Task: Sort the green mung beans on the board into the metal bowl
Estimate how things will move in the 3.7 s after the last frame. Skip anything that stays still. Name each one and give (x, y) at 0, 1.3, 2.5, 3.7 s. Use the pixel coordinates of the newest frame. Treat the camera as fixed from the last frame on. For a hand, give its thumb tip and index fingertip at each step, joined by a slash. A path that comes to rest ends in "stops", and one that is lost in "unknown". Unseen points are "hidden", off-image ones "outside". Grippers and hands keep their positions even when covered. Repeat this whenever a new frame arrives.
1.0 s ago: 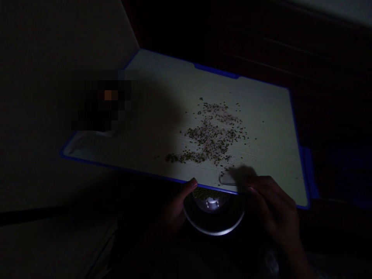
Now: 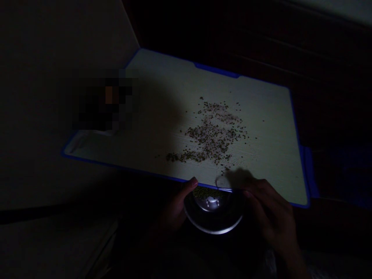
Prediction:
clear plastic spoon: (230, 185) (235, 173) (243, 186) (240, 186)
left hand: (195, 179)/(202, 179) (196, 197)/(194, 183) unknown
right hand: (248, 197)/(240, 192) (251, 186)/(244, 182) (262, 199)/(254, 193) (257, 200)/(250, 196)

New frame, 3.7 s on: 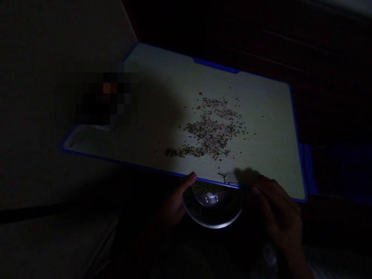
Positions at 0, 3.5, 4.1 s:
right hand: (255, 194)/(248, 190) (257, 188)/(250, 183) (257, 189)/(250, 185)

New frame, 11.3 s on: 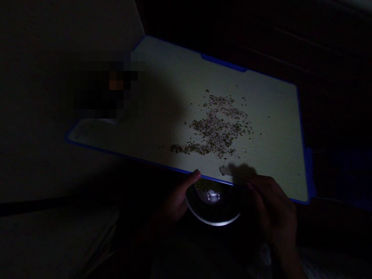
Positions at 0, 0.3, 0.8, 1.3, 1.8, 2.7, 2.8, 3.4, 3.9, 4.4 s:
clear plastic spoon: (234, 174) (234, 178) (223, 177) (247, 169) (243, 167) (268, 141) (267, 139) (252, 151) (237, 162) (229, 165)
right hand: (251, 190)/(242, 184) (250, 194)/(243, 189) (239, 193)/(231, 185) (259, 184)/(257, 176) (253, 181)/(250, 172) (278, 150)/(275, 146) (280, 146)/(276, 143) (269, 161)/(266, 158) (247, 171)/(243, 167) (240, 174)/(235, 170)

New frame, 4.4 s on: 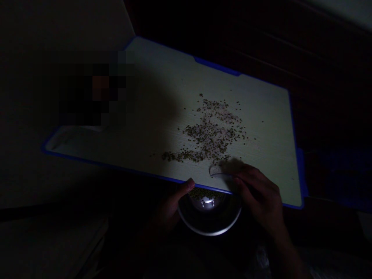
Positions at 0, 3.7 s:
clear plastic spoon: (224, 172) (249, 168)
left hand: (192, 179)/(195, 171) (189, 198)/(184, 184)
right hand: (236, 182)/(231, 177) (259, 180)/(256, 175)

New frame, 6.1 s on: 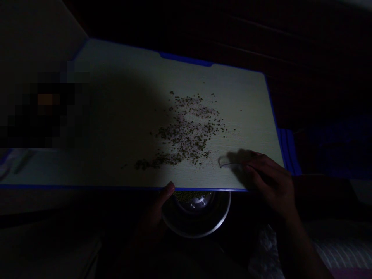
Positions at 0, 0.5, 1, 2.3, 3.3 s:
clear plastic spoon: (234, 163) (234, 166) (226, 171) (234, 147) (251, 126)
right hand: (245, 171)/(241, 167) (245, 175)/(242, 172) (237, 178)/(232, 175) (243, 155)/(241, 149) (268, 134)/(266, 132)

